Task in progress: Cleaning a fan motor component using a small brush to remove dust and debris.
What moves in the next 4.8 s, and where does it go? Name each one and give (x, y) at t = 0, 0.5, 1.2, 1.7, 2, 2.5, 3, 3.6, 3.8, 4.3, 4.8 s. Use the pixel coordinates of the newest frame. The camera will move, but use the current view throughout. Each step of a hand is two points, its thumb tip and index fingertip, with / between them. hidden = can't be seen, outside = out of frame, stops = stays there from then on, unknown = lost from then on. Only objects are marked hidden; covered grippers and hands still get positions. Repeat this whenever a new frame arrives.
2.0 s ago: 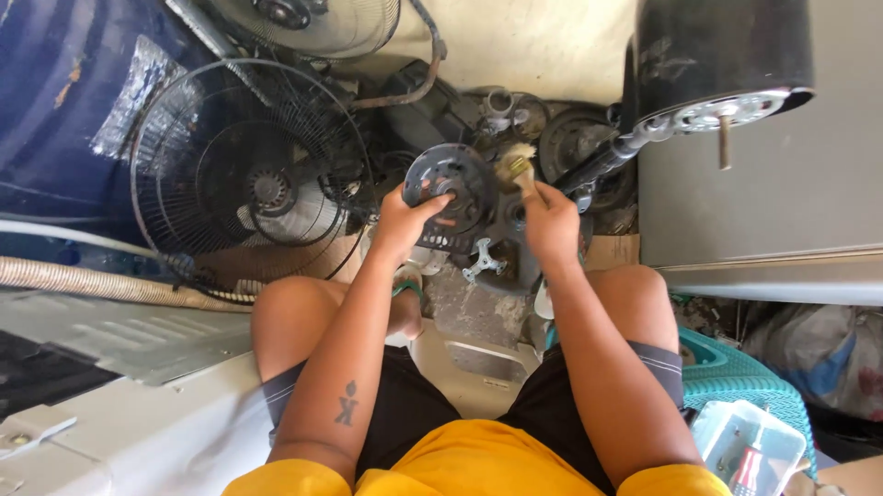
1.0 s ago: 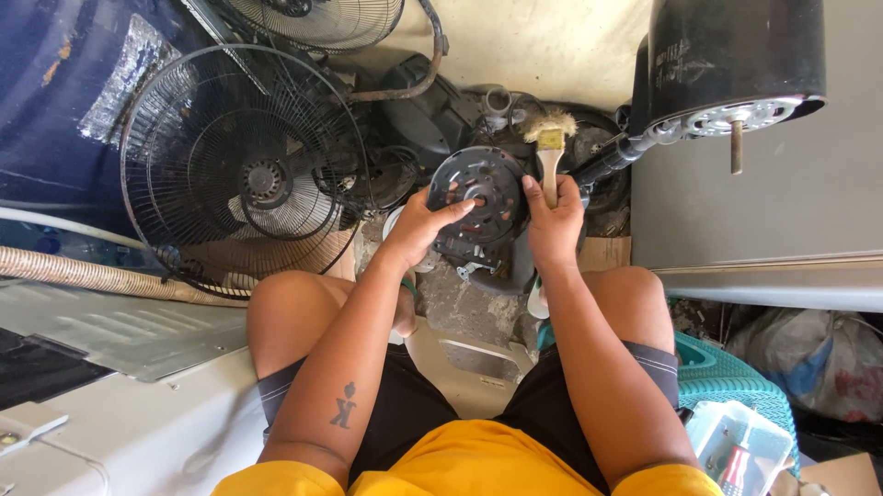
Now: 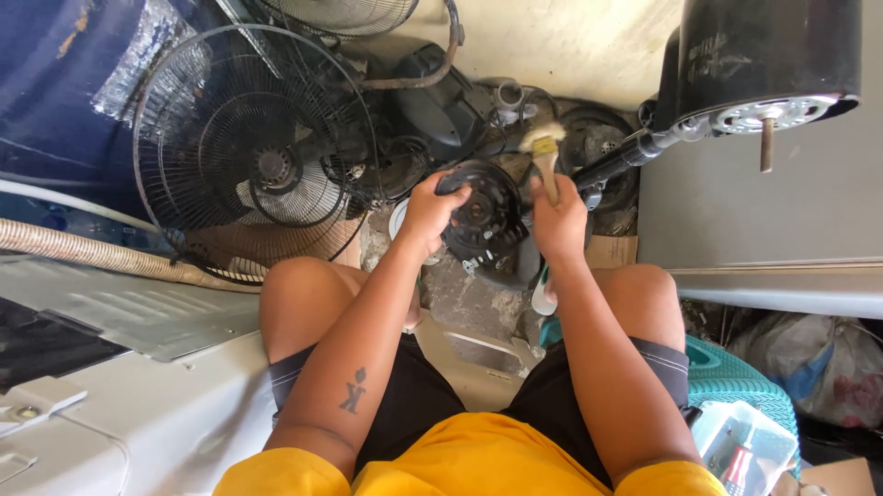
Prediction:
small wooden-handled paintbrush: (545, 163) (486, 187) (495, 175) (481, 183) (477, 184) (502, 176) (471, 190) (515, 164) (493, 186) (498, 184) (510, 179)
right hand: (537, 181)/(538, 187) (492, 207)/(494, 187) (501, 200)/(500, 183) (487, 209)/(488, 188) (485, 205)/(487, 194) (513, 191)/(509, 184) (485, 210)/(488, 211) (535, 183)/(526, 181) (503, 201)/(506, 196) (502, 201)/(514, 197) (511, 197)/(522, 189)

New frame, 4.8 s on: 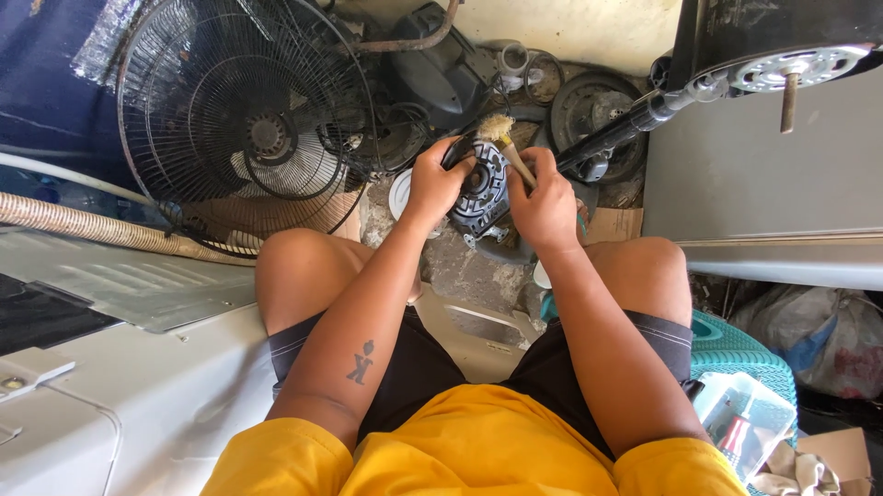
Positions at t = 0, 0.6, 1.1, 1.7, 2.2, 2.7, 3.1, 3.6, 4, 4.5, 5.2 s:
small wooden-handled paintbrush: (509, 150) (500, 158) (501, 154) (516, 150) (497, 156) (501, 155) (492, 160) (513, 152) (498, 157) (522, 150) (492, 160)
right hand: (510, 170)/(521, 161) (504, 172)/(511, 161) (507, 172)/(516, 154) (522, 168)/(526, 157) (502, 175)/(509, 157) (506, 175)/(514, 157) (494, 178)/(504, 163) (519, 174)/(522, 162) (503, 173)/(506, 158) (523, 170)/(527, 166) (491, 179)/(492, 177)

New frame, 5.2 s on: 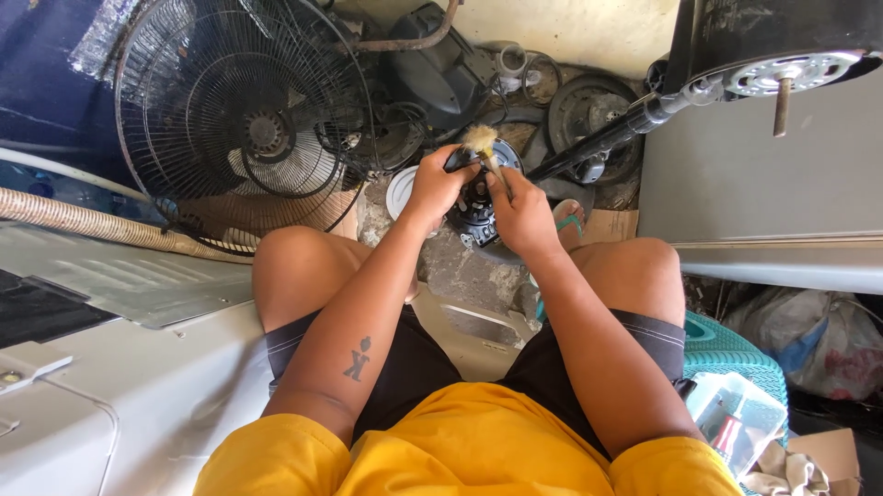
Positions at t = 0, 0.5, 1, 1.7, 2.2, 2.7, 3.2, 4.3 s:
round black fan motor cover: (476, 196) (480, 190) (479, 175) (478, 182) (476, 196) (480, 189) (475, 199) (476, 197)
small wooden-handled paintbrush: (491, 161) (497, 158) (519, 157) (511, 159) (489, 165) (511, 158) (481, 169) (495, 162)
left hand: (480, 166)/(473, 151) (474, 162)/(469, 147) (469, 152)/(459, 136) (477, 165)/(467, 146) (484, 168)/(474, 150) stops
right hand: (490, 180)/(491, 179) (503, 172)/(511, 172) (524, 170)/(527, 183) (515, 171)/(512, 173) (500, 175)/(493, 175) (522, 168)/(514, 171) (492, 178)/(482, 201) (497, 182)/(498, 178)

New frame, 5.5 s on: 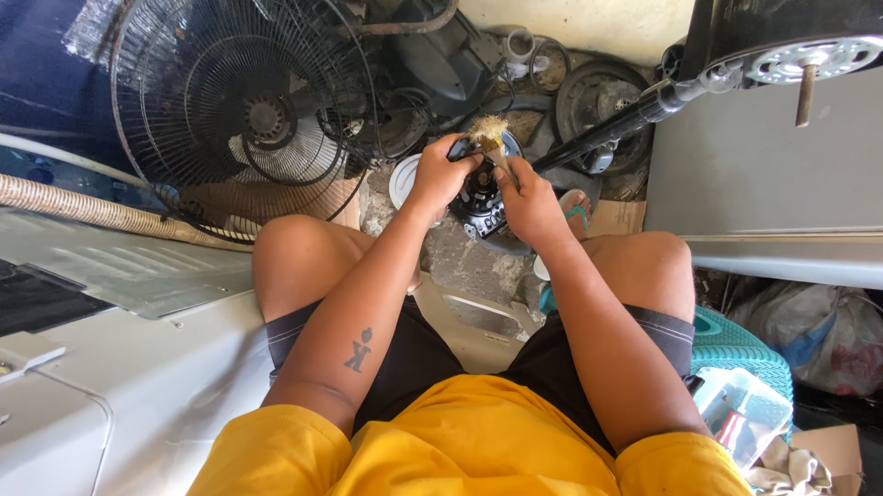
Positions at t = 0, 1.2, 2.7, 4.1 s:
right hand: (502, 173)/(498, 176) (501, 165)/(503, 161) (513, 163)/(514, 164) (510, 165)/(514, 163)

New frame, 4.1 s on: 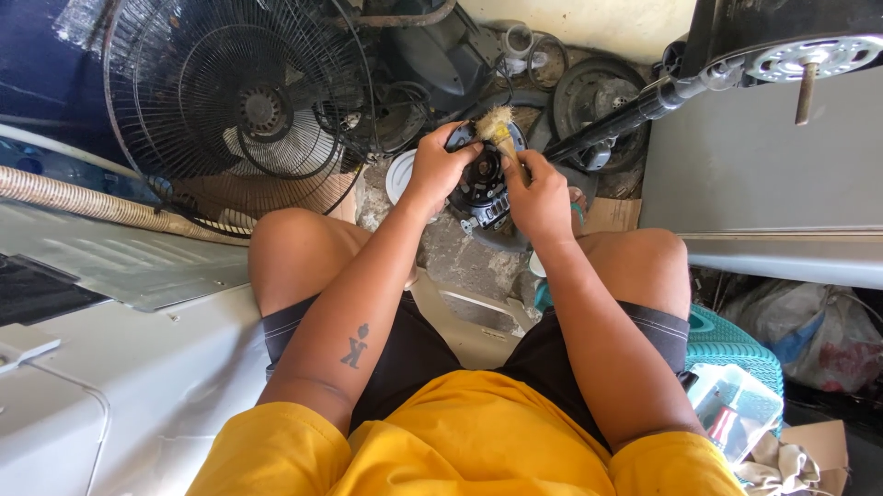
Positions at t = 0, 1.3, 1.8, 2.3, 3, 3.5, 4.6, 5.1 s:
small wooden-handled paintbrush: (506, 145) (515, 138) (483, 152) (511, 138) (495, 147) (493, 145) (516, 140) (501, 143)
right hand: (509, 162)/(513, 160) (514, 157)/(528, 145) (489, 172)/(491, 151) (517, 161)/(523, 145) (500, 164)/(505, 142) (501, 164)/(507, 140) (518, 154)/(522, 146) (505, 163)/(514, 153)

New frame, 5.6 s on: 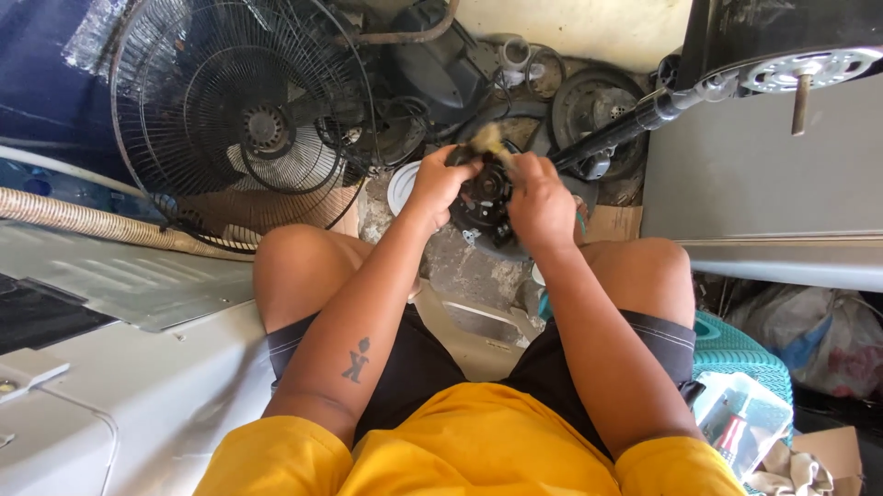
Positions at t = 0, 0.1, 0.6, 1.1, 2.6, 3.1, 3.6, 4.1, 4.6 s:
right hand: (513, 178)/(518, 166) (516, 180)/(519, 169) (516, 177)/(515, 166) (510, 178)/(513, 164) (493, 180)/(497, 169) (522, 169)/(522, 168) (489, 180)/(495, 175) (519, 167)/(525, 157) (492, 180)/(496, 162)

